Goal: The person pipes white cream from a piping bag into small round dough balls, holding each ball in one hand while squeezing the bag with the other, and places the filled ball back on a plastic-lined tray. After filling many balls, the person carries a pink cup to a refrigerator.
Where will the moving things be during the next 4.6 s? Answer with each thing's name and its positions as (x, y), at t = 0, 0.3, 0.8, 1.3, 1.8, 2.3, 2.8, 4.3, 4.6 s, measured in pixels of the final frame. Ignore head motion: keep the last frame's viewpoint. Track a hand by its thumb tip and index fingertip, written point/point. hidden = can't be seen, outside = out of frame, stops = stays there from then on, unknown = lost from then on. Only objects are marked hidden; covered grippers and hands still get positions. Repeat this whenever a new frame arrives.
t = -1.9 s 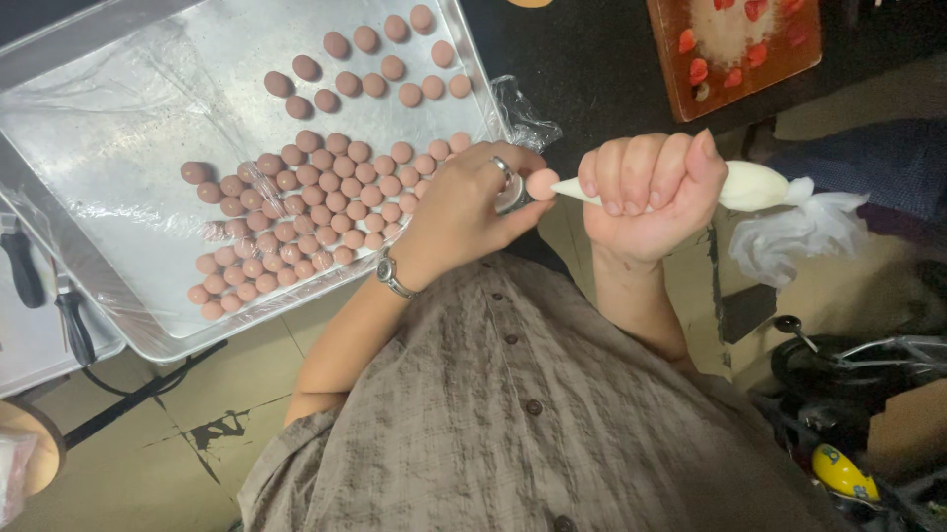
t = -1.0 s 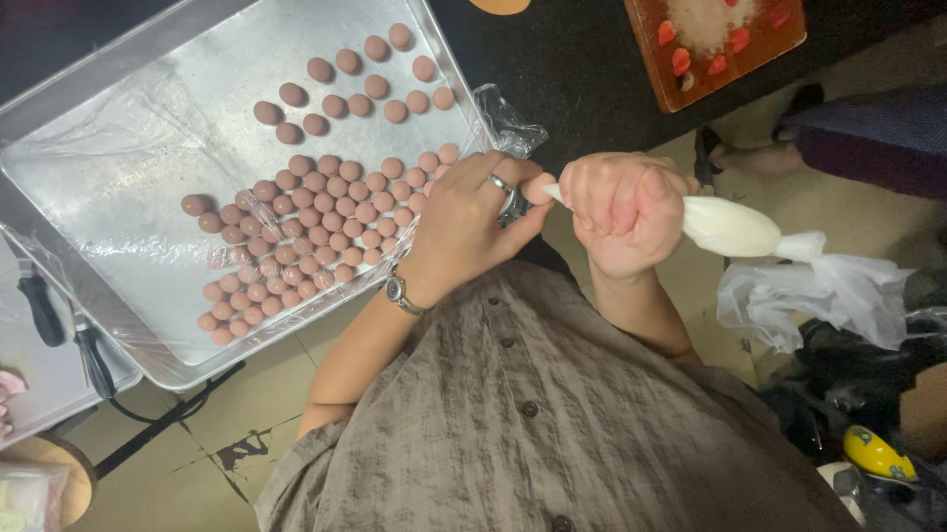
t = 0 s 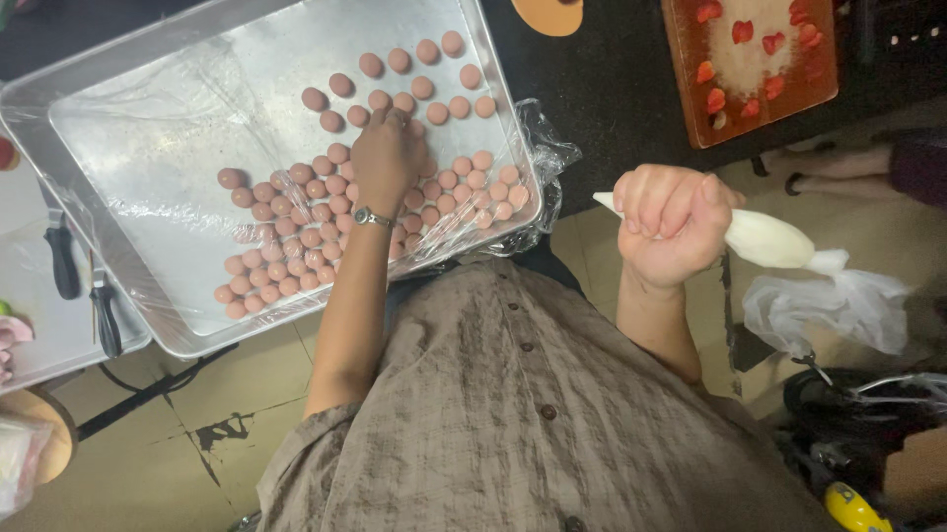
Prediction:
piping bag of white cream: (722, 228) (725, 228) (719, 223) (714, 214) (721, 232) (726, 233) (714, 252) (907, 258) (865, 160)
pink dough ball: (414, 130) (394, 124) (419, 120) stops
pink dough ball: hidden hidden hidden (559, 202) (567, 209) (569, 208) (569, 208) (401, 129) (401, 129)
left hand: (416, 126)/(407, 120) (420, 151)/(402, 124) (421, 177)/(424, 160) (561, 219)/(552, 190) (570, 224)/(563, 195) (572, 226)/(563, 197) (572, 225)/(564, 195) (442, 180)/(452, 162) (475, 162)/(463, 147)
right hand: (715, 182)/(675, 236) (730, 179)/(686, 232) (720, 174)/(677, 228) (726, 167)/(675, 232) (718, 191)/(673, 246) (725, 192)/(677, 246) (707, 213)/(668, 260) outside/(872, 248) (917, 121)/(829, 181)

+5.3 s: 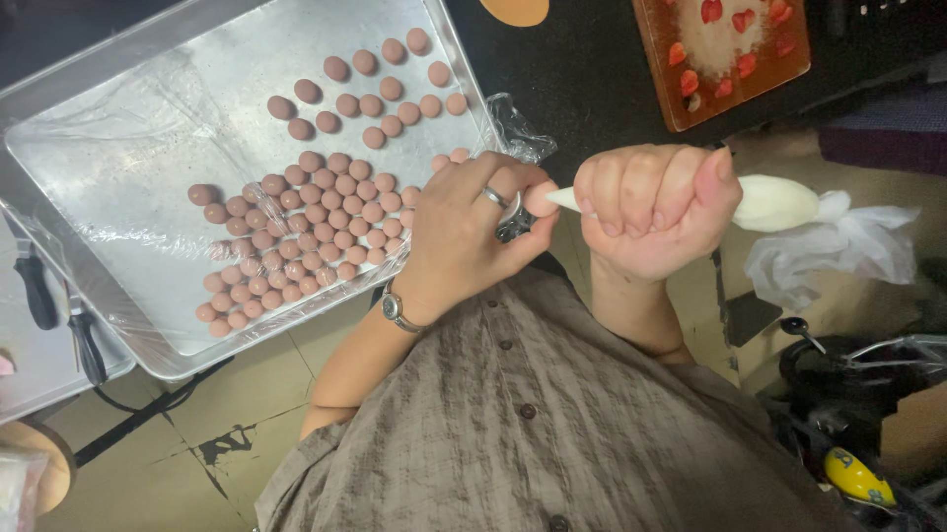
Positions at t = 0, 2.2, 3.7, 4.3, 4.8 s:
piping bag of white cream: (710, 201) (717, 210) (699, 247) (701, 245) (718, 227)
pink dough ball: (540, 198) hidden (340, 39) stops
left hand: (550, 214)/(537, 182) (344, 27)/(332, 21) (537, 231)/(521, 203) (522, 224)/(512, 188) (404, 59)/(386, 41)
right hand: (732, 151)/(668, 220) (731, 158)/(678, 229) (700, 206)/(649, 259) (706, 209)/(656, 257) (738, 181)/(678, 240)

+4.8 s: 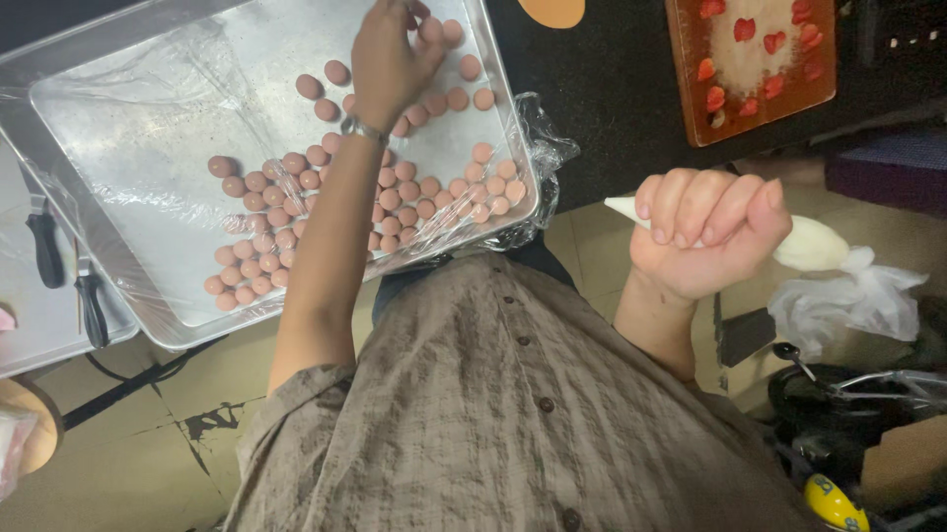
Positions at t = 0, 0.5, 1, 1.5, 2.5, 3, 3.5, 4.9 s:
piping bag of white cream: (758, 233) (742, 243) (740, 215) (745, 208) (745, 257) (736, 262) (754, 251) (743, 219)
pink dough ball: hidden hidden hidden (578, 198) (582, 207) (574, 193) (341, 23) (347, 19)
right hand: (783, 188)/(714, 244) (770, 200)/(706, 248) (774, 164)/(715, 225) (773, 163)/(708, 226) (767, 212)/(692, 259) (740, 224)/(681, 264) (781, 209)/(708, 254) (768, 172)/(700, 237)

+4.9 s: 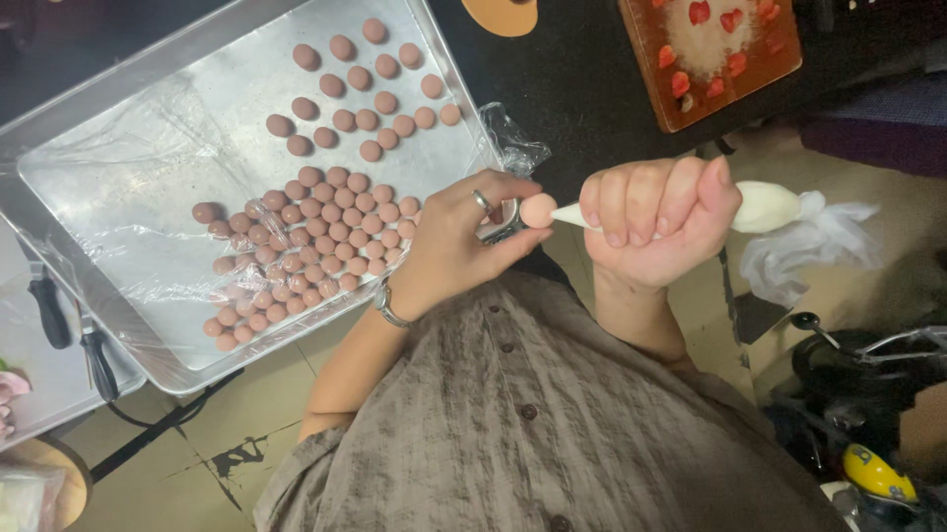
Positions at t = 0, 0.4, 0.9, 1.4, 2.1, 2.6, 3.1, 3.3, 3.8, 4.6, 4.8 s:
piping bag of white cream: (710, 208) (718, 215) (728, 231) (710, 242) (730, 237) (718, 238) (677, 215) (678, 212) (676, 215) (679, 233) (674, 236)
pink dough ball: (537, 210) (541, 211) (545, 205) (529, 191) (438, 78) (393, 23) stops
pink dough ball: hidden hidden hidden hidden hidden hidden hidden hidden hidden (475, 249) (460, 264)
left hand: (544, 233)/(533, 193) (550, 233)/(538, 194) (553, 227)/(542, 188) (528, 203)/(516, 171) outside (438, 158)/(449, 146) (444, 179)/(459, 170) (442, 175)/(455, 167) (448, 184)/(451, 163) (514, 244)/(500, 207) (513, 250)/(500, 217)
right hand: (728, 158)/(670, 231) (739, 166)/(677, 229) (744, 185)/(675, 244) (710, 203)/(661, 250) (744, 193)/(683, 239) (734, 193)/(673, 243) (669, 165)/(627, 222) (669, 163)/(630, 225) (668, 169)/(637, 226) (704, 189)/(641, 254) (694, 191)/(636, 255)

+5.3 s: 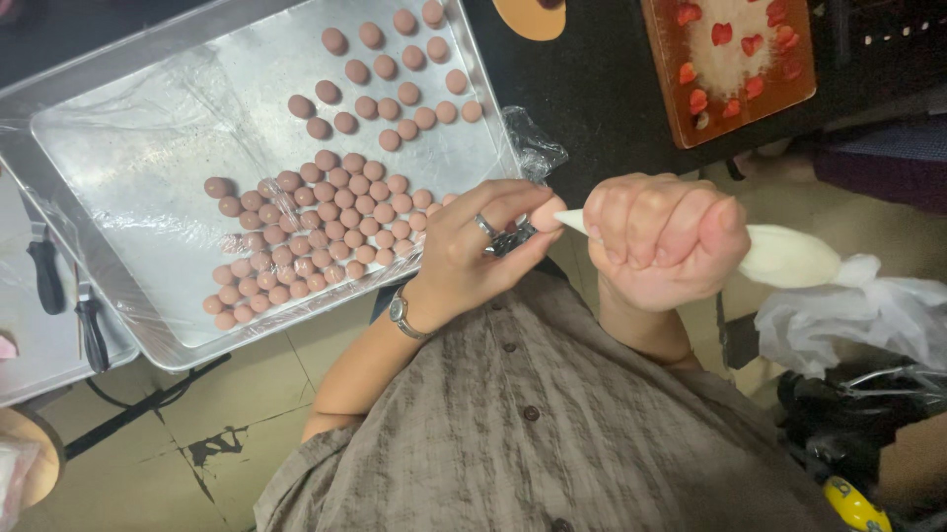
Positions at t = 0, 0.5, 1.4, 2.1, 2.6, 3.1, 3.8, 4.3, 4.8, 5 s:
piping bag of white cream: (728, 248) (704, 240) (752, 212) (704, 172) (709, 207) (727, 221) (701, 268) (722, 231) (721, 227) (713, 216)
pink dough ball: (547, 214) (533, 206) hidden hidden (304, 57) stops
pink dough ball: hidden hidden hidden hidden (536, 216) (550, 227) (546, 224) (301, 74) (274, 70) (265, 69)
left hand: (553, 231)/(544, 196) (530, 220)/(520, 191) unknown
right hand: (740, 203)/(671, 257) (693, 204)/(651, 252) (806, 172)/(719, 217) (764, 125)/(698, 175) (785, 159)/(694, 222) (770, 185)/(687, 254) (692, 232)/(637, 282) (722, 191)/(664, 243) (728, 186)/(665, 238) (713, 178)/(655, 232)

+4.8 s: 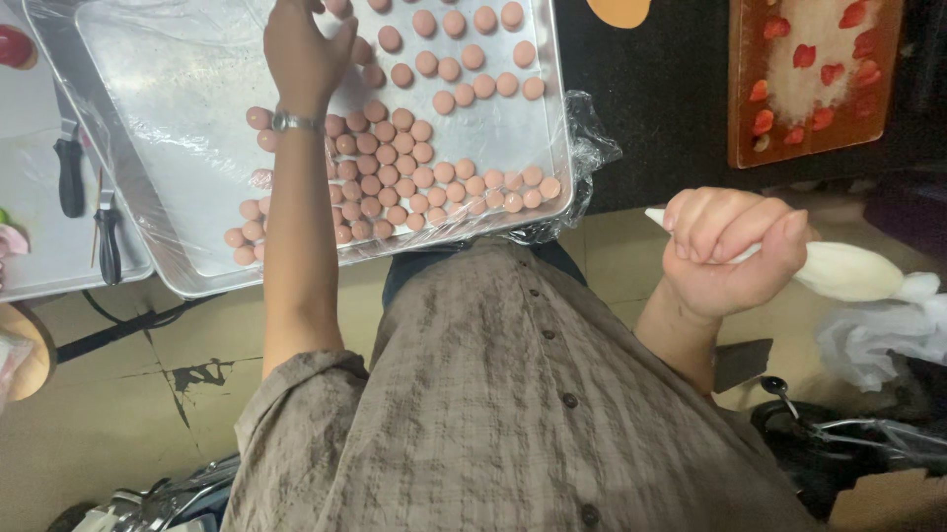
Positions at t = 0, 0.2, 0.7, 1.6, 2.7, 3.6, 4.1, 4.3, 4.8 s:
piping bag of white cream: (790, 257) (787, 246) (764, 248) (778, 241) (786, 294) (794, 270) (788, 264) stops
pink dough ball: hidden hidden hidden (574, 192) (614, 233) (533, 131) stops
right hand: (809, 219)/(727, 258) (798, 208)/(721, 250) (759, 210)/(698, 254) (815, 211)/(727, 262) (804, 284)/(719, 306) (815, 241)/(733, 273) (815, 236)/(734, 265) (806, 236)/(727, 268) (804, 232)/(729, 264)

